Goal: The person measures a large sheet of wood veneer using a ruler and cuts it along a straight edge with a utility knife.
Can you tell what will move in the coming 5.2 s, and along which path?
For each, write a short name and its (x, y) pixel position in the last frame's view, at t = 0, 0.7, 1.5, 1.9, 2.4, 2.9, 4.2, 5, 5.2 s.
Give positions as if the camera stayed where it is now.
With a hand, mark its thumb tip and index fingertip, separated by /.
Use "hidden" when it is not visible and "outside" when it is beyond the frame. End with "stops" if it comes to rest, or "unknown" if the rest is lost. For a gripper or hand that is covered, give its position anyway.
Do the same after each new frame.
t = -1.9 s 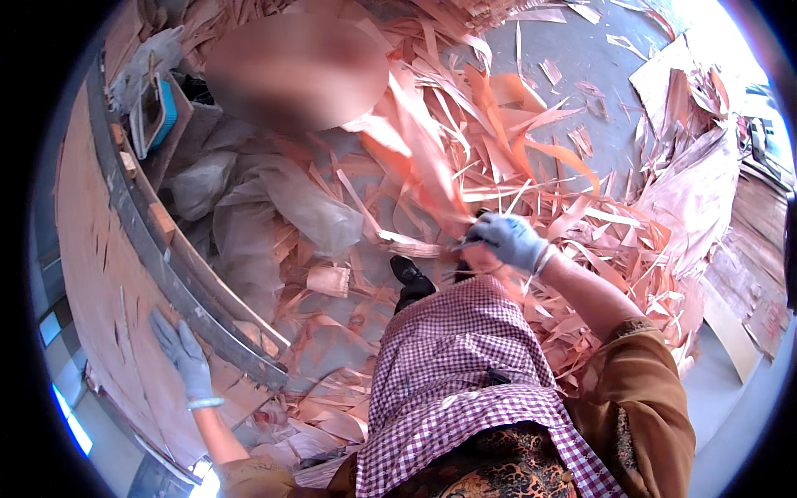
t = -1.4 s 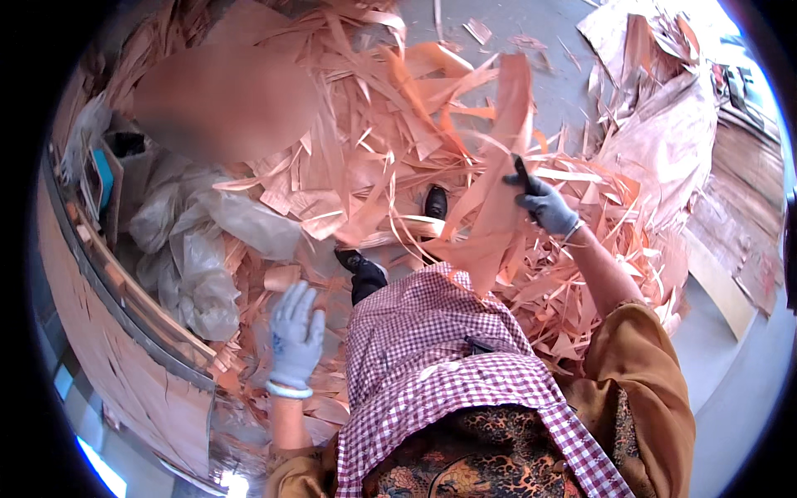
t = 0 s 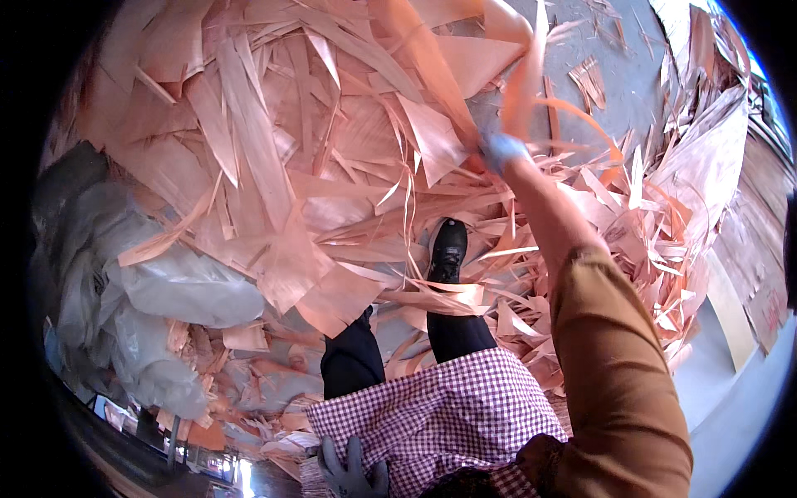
black utility knife: hidden (514, 82) (290, 210) (312, 247) (265, 306) (394, 409) hidden hidden hidden
wide cracked veneer piece: (255, 137) (255, 137) (234, 232) (220, 259) (142, 362) (251, 447) hidden hidden hidden
orange veneer scrap strips: (446, 87) (602, 208) (602, 208) (602, 208) (602, 208) (602, 208) hidden hidden hidden
pointed triangular veneer scrap: hidden hidden (291, 314) (307, 358) (314, 458) (486, 490) hidden hidden hidden
left hand: (382, 462)/(355, 437) (376, 461)/(349, 436) (232, 280)/(247, 261) (229, 310)/(239, 301) (241, 448)/(260, 457) outside/(225, 464) unknown
right hand: (478, 162)/(483, 159) (513, 108)/(509, 98) (287, 236)/(279, 233) (317, 277)/(305, 269) (246, 342)/(265, 316) (388, 449)/(359, 412) unknown

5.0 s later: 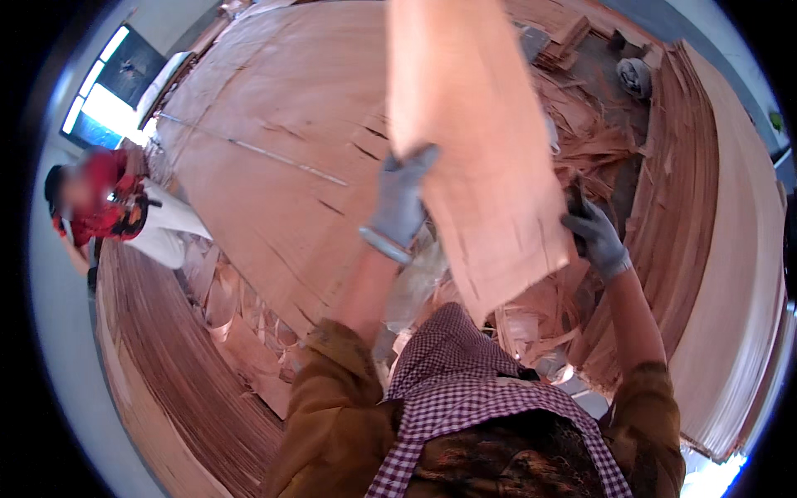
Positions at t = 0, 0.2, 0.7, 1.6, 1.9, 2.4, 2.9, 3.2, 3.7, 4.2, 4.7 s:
black utility knife: (574, 207) (534, 138) (451, 98) (444, 97) (390, 89) (383, 75) (346, 100) (424, 121) (482, 148) (613, 168) (491, 133)
wide cracked veneer piece: (471, 137) (415, 123) (356, 119) (356, 131) (359, 138) (353, 133) (336, 100) (356, 148) (362, 131) (367, 152) (359, 153)
pointed triangular veneer scrap: hidden hidden hidden (472, 125) (478, 127) (436, 129) (387, 135) (430, 153) (496, 185) (569, 159) hidden
left hand: (441, 152)/(440, 142) (381, 126)/(377, 114) (336, 128)/(332, 128) (329, 150)/(325, 149) (337, 152)/(335, 151) (333, 144)/(332, 146) (302, 118)/(319, 117) (315, 138)/(318, 143) (318, 127)/(319, 123) (330, 155)/(323, 157) (361, 164)/(349, 146)
right hand: (568, 217)/(564, 208) (527, 155)/(521, 148) (454, 113)/(456, 113) (448, 105)/(446, 104) (392, 100)/(396, 93) (385, 89)/(387, 90) (362, 91)/(352, 86) (423, 132)/(417, 126) (480, 156)/(478, 140) (610, 171)/(610, 160) (486, 148)/(491, 147)

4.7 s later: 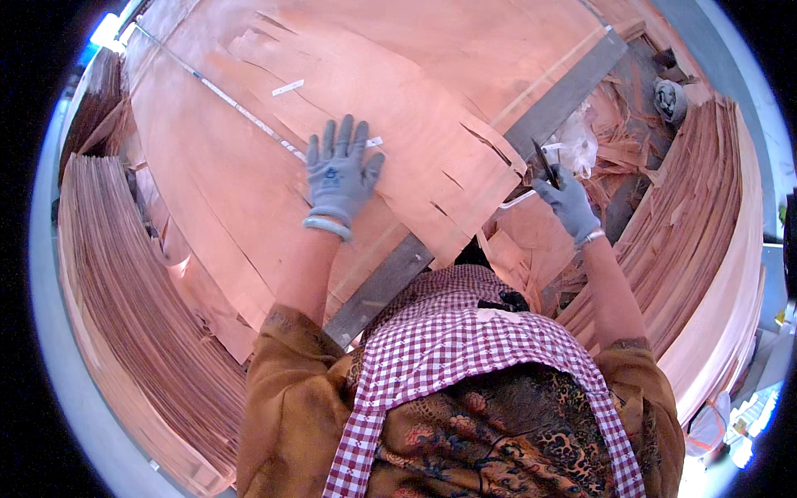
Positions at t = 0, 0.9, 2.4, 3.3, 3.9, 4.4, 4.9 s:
black utility knife: (545, 164) (530, 177) (420, 235) (331, 95) (371, 170) (408, 94) (317, 92)
wide cracked veneer piece: (380, 131) (380, 131) (380, 131) (353, 128) (360, 126) stops
left hand: (371, 159)/(359, 129) (452, 156)/(459, 128) (421, 204)/(434, 176) (308, 113)/(298, 91) (326, 105)/(299, 90) (327, 111)/(282, 93) (324, 113)/(283, 99)
right hand: (534, 182)/(538, 178) (523, 177)/(517, 181) (414, 281)/(420, 280) (341, 110)/(351, 117) (392, 193)/(400, 189) (420, 112)/(430, 120) (337, 99)/(342, 96)

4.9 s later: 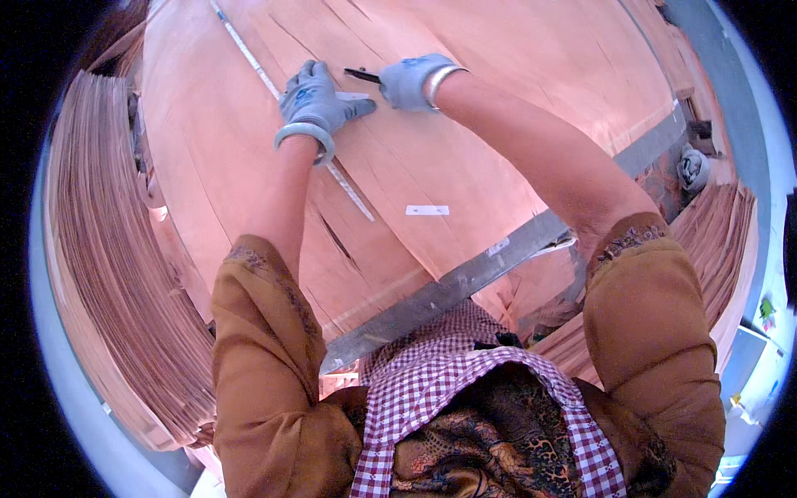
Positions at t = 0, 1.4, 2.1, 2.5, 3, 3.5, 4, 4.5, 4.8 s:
black utility knife: (364, 76) (589, 99) (634, 110) (456, 196) (460, 188) (455, 198) (619, 226) (638, 205) (665, 292)
long tapered veneer offcut: hidden (470, 31) (561, 25) (586, 60) stops
narrow veneer offcut: hidden (378, 195) (378, 195) (378, 195) (365, 187) (91, 238) hidden hidden hidden
white paper tape strip: hidden hidden hidden hidden hidden hidden (577, 211) (605, 232) (645, 303)
left hand: (365, 105)/(319, 70) (368, 107)/(302, 71) (368, 104)/(309, 64) (354, 104)/(295, 68) (345, 136)/(315, 125) (178, 312)/(166, 301) (398, 275)/(403, 253) (535, 276)/(544, 247) (633, 300)/(637, 279)
right hand: (386, 93)/(391, 89) (561, 104)/(546, 96) (638, 117)/(637, 100) (474, 208)/(467, 190) (476, 205)/(470, 187) (474, 208)/(464, 196) (602, 222)/(591, 218) (617, 213)/(616, 209) (684, 302)/(673, 292)

